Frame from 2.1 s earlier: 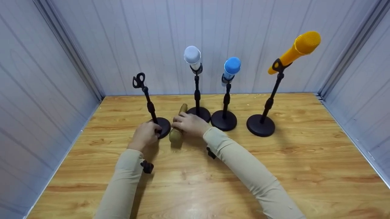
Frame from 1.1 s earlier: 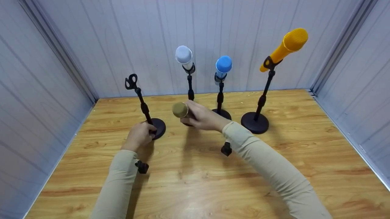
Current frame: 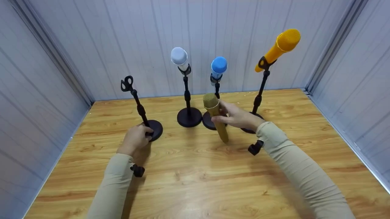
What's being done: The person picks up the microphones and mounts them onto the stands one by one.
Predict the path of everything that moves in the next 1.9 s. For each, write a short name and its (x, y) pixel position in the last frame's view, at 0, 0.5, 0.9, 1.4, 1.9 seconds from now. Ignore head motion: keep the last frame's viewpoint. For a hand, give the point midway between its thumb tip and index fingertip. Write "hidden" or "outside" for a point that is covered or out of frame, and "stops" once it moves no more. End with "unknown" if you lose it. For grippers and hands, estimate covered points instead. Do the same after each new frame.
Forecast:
gold microphone: (216, 117) (220, 119) (220, 119) (223, 119) (225, 118)
black microphone stand: (141, 110) (141, 110) (141, 111) (141, 110) (150, 114)
left hand: (150, 133) (150, 133) (143, 125) (144, 116) (153, 120)
right hand: (207, 110) (212, 113) (212, 112) (215, 113) (217, 113)

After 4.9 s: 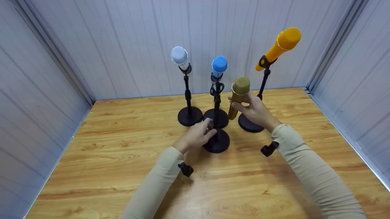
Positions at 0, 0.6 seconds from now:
gold microphone: (238, 97) (250, 80)
left hand: (214, 126) (218, 106)
right hand: (231, 95) (243, 76)

